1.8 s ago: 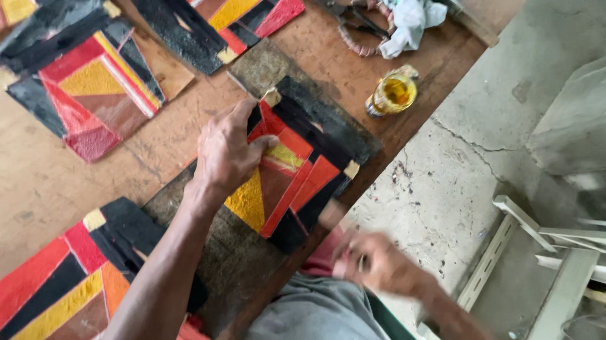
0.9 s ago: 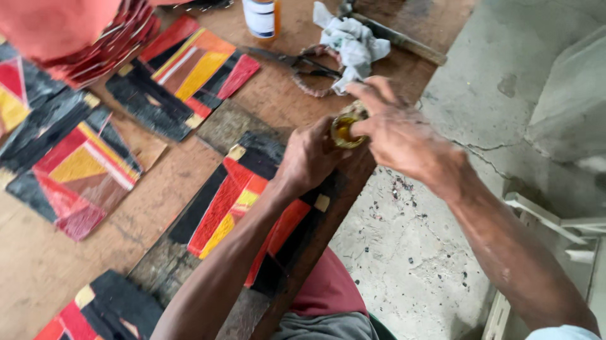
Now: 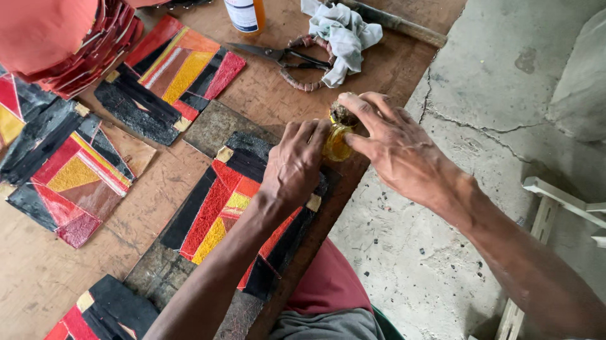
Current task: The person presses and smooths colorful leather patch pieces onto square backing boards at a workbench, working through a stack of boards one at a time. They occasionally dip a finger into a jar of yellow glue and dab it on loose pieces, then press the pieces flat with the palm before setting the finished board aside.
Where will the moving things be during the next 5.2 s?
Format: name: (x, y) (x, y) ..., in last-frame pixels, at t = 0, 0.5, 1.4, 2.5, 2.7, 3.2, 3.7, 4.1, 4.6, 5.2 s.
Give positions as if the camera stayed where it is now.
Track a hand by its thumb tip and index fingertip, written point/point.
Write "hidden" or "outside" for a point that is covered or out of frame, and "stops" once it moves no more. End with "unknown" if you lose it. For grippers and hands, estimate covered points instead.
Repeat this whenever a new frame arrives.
small glass jar of yellow glue: (335, 144) (333, 146) (332, 141) (310, 120) stops
left hand: (312, 151)/(325, 120) (313, 151)/(326, 120) (315, 149)/(329, 118) (278, 209)/(277, 173) (279, 207)/(279, 170) (285, 204)/(281, 168) (287, 201)/(282, 166) (290, 201)/(284, 166) (283, 205)/(281, 171) (283, 206)/(280, 172)
right hand: (379, 143)/(355, 137) (388, 154)/(363, 147) (370, 154)/(355, 139) (348, 247)/(326, 200) (342, 250)/(322, 201) (320, 313)/(282, 263) (335, 295)/(288, 265) (338, 308)/(303, 277) (340, 270)/(303, 238) (357, 233)/(334, 190)

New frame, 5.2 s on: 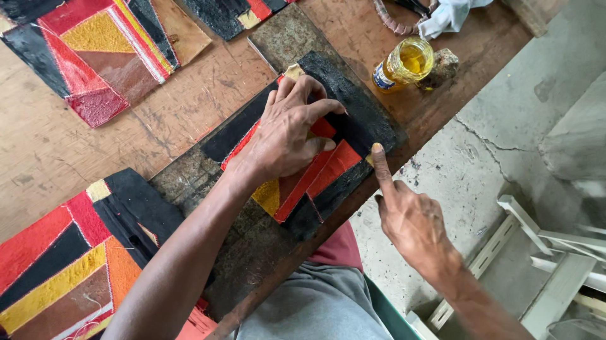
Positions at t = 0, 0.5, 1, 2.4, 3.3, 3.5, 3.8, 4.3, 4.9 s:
left hand: (331, 151)/(341, 113) (329, 149)/(340, 112) (333, 149)/(343, 111) (335, 99)/(337, 78) (307, 139)/(319, 112) (320, 133)/(321, 115) (326, 125)/(337, 103) (323, 125)/(360, 87) (325, 124)/(360, 85)
right hand: (385, 201)/(383, 151) (354, 254)/(345, 184) (362, 237)/(338, 196) (417, 225)/(407, 159) (346, 269)/(317, 227) (363, 223)/(355, 164) (387, 192)/(377, 134) (399, 189)/(375, 150) (387, 203)/(373, 147)

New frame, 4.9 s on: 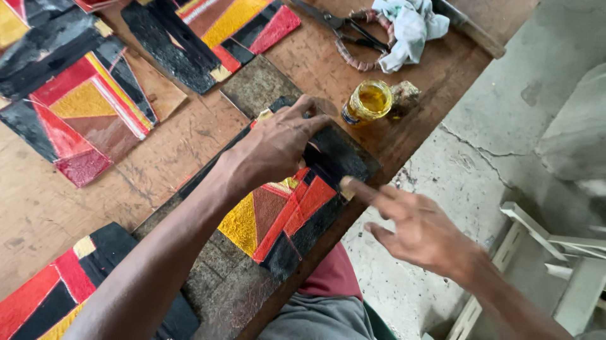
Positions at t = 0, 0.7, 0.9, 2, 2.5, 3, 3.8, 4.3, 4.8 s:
colorful leather patchwork panel: (280, 184) (282, 187) (283, 186) (294, 201) (277, 195) (277, 195) (266, 188) (266, 182) (267, 178)
left hand: (303, 159)/(332, 121) (299, 163)/(329, 124) (301, 161)/(332, 121) (277, 152)/(269, 126) (329, 142)/(317, 88) (364, 124)/(358, 89) (254, 171)/(220, 109) (250, 163)/(221, 106) (252, 159)/(220, 102)
right hand: (369, 231)/(349, 178) (393, 134)/(373, 103) (400, 127)/(383, 97) (411, 135)/(398, 85) (395, 129)/(372, 109) (432, 108)/(408, 94) (366, 267)/(353, 201) (355, 267)/(348, 205) (323, 303)/(302, 235)

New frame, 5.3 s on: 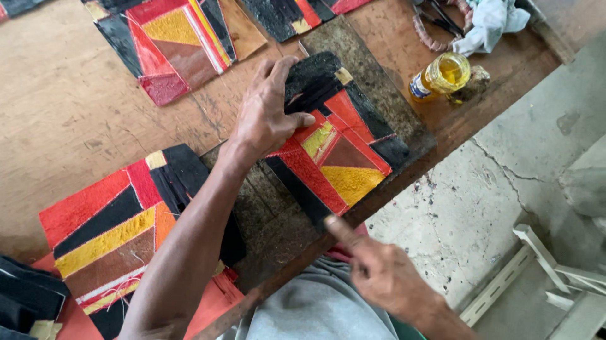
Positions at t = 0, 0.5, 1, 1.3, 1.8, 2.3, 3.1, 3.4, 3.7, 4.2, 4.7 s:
colorful leather patchwork panel: (320, 141) (318, 143) (313, 149) stops
left hand: (310, 121)/(291, 58) (311, 126)/(309, 91) (404, 105)/(411, 55) (418, 106)/(420, 80) (415, 110)/(423, 75) (395, 72)/(398, 48) (326, 159)/(330, 134) stops
right hand: (354, 263)/(335, 218) (401, 208)/(400, 158) (464, 109)/(441, 81) (457, 105)/(435, 53) (569, 97)/(598, 16) (411, 220)/(397, 156) (358, 261)/(340, 197) (366, 248)/(362, 187) (349, 264)/(341, 200) (361, 259)/(360, 206) (366, 269)/(346, 226)

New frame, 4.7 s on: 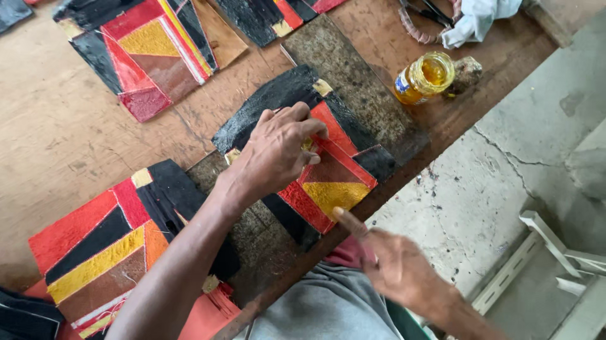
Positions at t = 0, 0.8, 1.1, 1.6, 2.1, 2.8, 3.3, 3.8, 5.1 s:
colorful leather patchwork panel: (303, 157) (302, 160) (302, 160) (302, 160) (303, 157) (307, 155) (307, 154) (307, 154) (319, 164)
left hand: (317, 164)/(321, 140) (405, 108)/(420, 68) (407, 108)/(426, 66) (394, 104)/(410, 48) (323, 162)/(332, 124) (328, 158)/(337, 122) (328, 158)/(337, 123) (328, 156)/(337, 120) (320, 144)/(308, 76)
right hand: (368, 270)/(345, 227) (446, 114)/(433, 99) (442, 121)/(430, 106) (537, 132)/(562, 64) (379, 245)/(356, 181) (346, 277)/(314, 215) (341, 268)/(306, 217) (367, 265)/(332, 229) (461, 129)/(452, 87)

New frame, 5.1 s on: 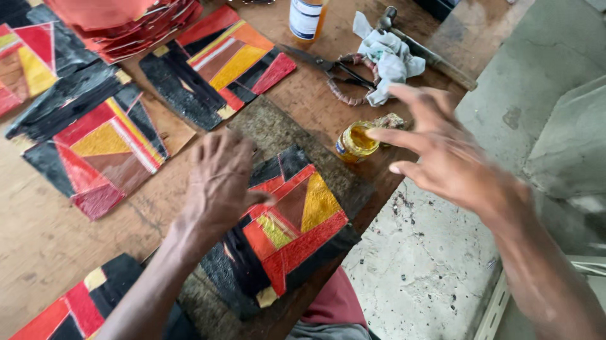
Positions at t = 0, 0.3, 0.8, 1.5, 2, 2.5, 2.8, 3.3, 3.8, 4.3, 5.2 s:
colorful leather patchwork panel: (275, 229) (276, 220) (276, 220) (276, 220) (276, 220) (265, 221) (273, 223) stops
small glass jar of yellow glue: (357, 143) (356, 143) (364, 168) (370, 169) (351, 139) stops
left hand: (276, 207)/(255, 149) (352, 170)/(360, 127) (349, 174)/(364, 152) (352, 171)/(369, 152) (343, 160)/(345, 119) (254, 201)/(219, 166) (266, 202)/(232, 162) (267, 199)/(235, 163) (270, 197)/(240, 161) stops
right hand: (397, 176)/(380, 142) (401, 168)/(366, 141) (396, 208)/(377, 177) (386, 185)/(377, 170) (501, 168)/(525, 130) (375, 281)/(369, 220) (359, 272)/(348, 215) (354, 278)/(342, 217) (347, 299)/(336, 239) (337, 315)/(319, 256) (338, 315)/(299, 285)

